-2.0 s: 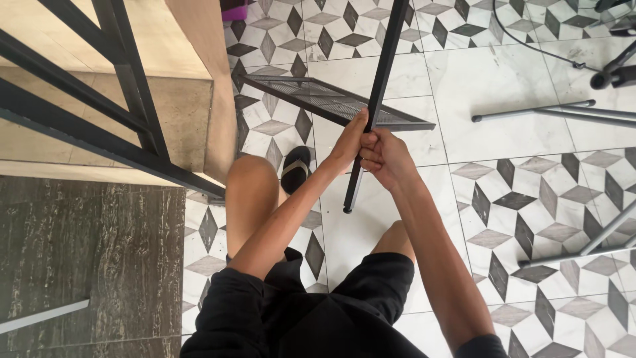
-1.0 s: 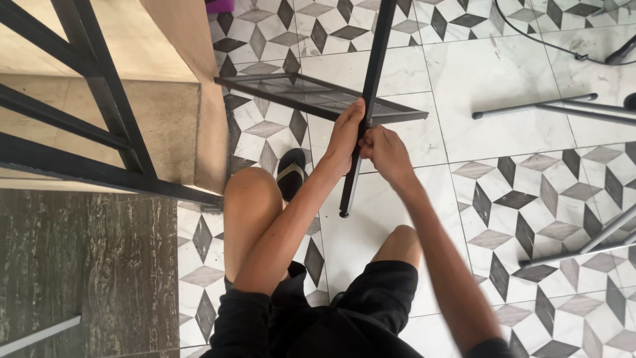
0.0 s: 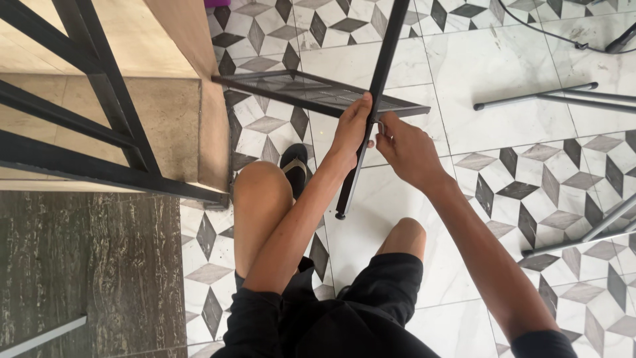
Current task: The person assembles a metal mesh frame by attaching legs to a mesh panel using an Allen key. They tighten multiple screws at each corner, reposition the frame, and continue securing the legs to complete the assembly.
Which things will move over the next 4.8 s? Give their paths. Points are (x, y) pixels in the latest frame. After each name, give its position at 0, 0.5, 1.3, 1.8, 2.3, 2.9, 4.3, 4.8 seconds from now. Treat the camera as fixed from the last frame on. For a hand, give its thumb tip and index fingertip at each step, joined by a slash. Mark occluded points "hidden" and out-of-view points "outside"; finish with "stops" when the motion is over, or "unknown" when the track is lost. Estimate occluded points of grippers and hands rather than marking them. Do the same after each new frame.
black metal mesh panel: (320, 93) (323, 95) (327, 90) (330, 81) (330, 87) (324, 90) (320, 97) (320, 98)
black metal leg: (376, 95) (372, 95) (362, 91) (353, 90) (362, 95) (380, 93) (381, 111) (380, 113)
silver Allen key: (381, 127) (382, 121) (374, 119) (369, 118) (373, 111) (375, 111) (379, 142) (380, 142)
left hand: (366, 95)/(379, 114) (364, 94)/(376, 116) (357, 97)/(370, 118) (349, 99)/(362, 104) (356, 102)/(362, 116) (362, 120)/(340, 123) (367, 134)/(344, 129) (367, 134)/(344, 129)
right hand: (380, 138)/(388, 133) (385, 129)/(403, 134) (376, 112)/(386, 129) (372, 108)/(377, 120) (369, 116)/(378, 116) (371, 118)/(379, 117) (385, 136)/(387, 149) (383, 139)/(391, 145)

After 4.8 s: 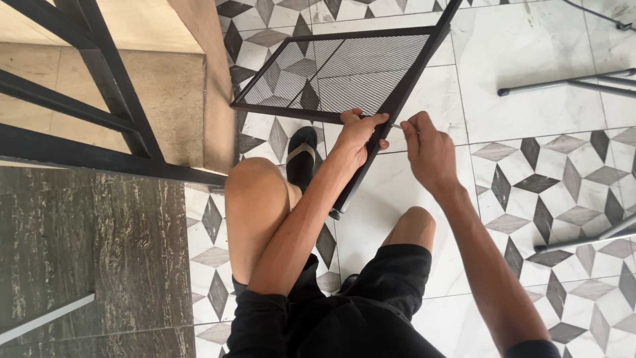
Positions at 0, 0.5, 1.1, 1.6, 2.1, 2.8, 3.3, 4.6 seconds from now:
right hand: (404, 123)/(411, 130) (406, 121)/(401, 134) (388, 133)/(393, 139) (408, 134)/(409, 119) (397, 125)/(413, 136) (415, 125)/(404, 129) (414, 134)/(413, 134) (408, 128)/(404, 123)

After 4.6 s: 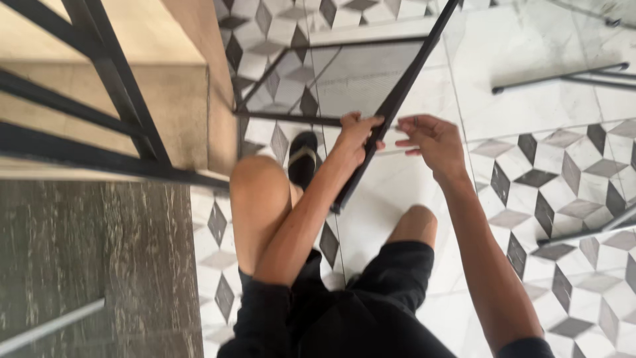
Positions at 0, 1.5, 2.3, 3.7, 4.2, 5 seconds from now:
right hand: (405, 126)/(401, 123) (406, 127)/(413, 136) (408, 128)/(404, 127) (406, 141)/(417, 143) (400, 136)/(413, 120) (407, 142)/(401, 154)

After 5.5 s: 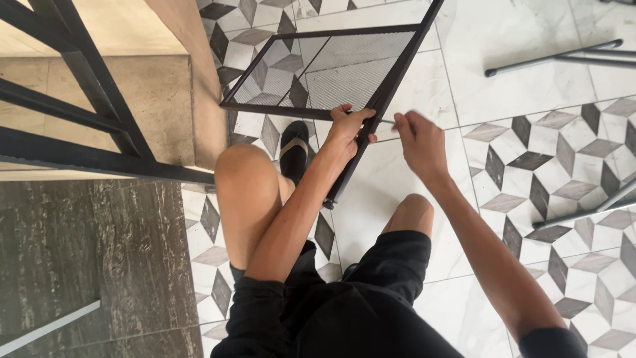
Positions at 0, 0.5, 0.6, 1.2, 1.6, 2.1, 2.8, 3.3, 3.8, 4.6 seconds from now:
black metal leg: (391, 91) (392, 90) (390, 89) (391, 88) (392, 89) (394, 90) (398, 93) (397, 95) (401, 90) (393, 68)
right hand: (398, 115)/(399, 129) (399, 112)/(407, 122) (393, 126)/(406, 127) (404, 124)/(402, 123) (401, 131)/(404, 131) (409, 127)/(409, 129) (396, 132)/(401, 134) (399, 126)/(396, 129) (391, 134)/(394, 132) (386, 115)/(383, 138)

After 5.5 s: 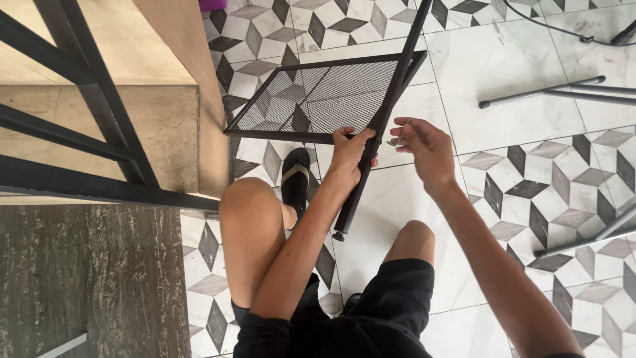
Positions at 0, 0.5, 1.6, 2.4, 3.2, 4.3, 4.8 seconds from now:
silver Allen key: (399, 141) (397, 135) (393, 127) (391, 124) (398, 126) (396, 136) (397, 132)
right hand: (406, 126)/(397, 123) (407, 123)/(397, 123) (401, 121)/(391, 122) (391, 123)/(390, 119) (392, 130)/(390, 124) (395, 133)/(391, 137) (390, 141)/(391, 139)

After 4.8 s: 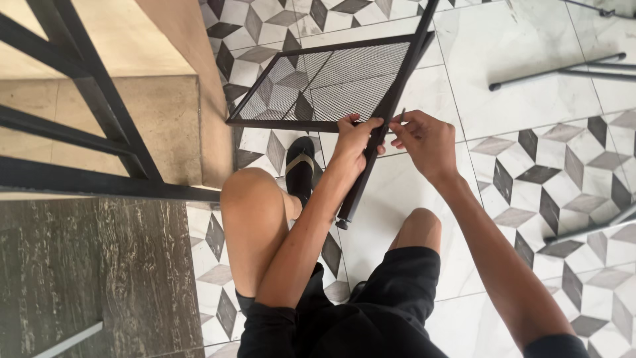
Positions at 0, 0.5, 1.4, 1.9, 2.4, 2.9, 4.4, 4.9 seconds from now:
black metal leg: (394, 96) (392, 95) (393, 100) (400, 102) (401, 100) (397, 102) (396, 110) (395, 110)
silver Allen key: (402, 116) (401, 126) (393, 131) (399, 137) (400, 135) (397, 137) (397, 141) (412, 171)
left hand: (381, 118)/(358, 115) (381, 118)/(357, 113) (381, 121)/(358, 117) (383, 125)/(359, 118) (381, 124)/(359, 120) (378, 128)/(358, 122) stops
right hand: (395, 125)/(396, 123) (409, 125)/(413, 148) (399, 124)/(407, 147) (410, 127)/(410, 147) (402, 129)/(413, 145) (406, 127)/(406, 153) (407, 149)/(415, 143) (401, 157)/(409, 166)

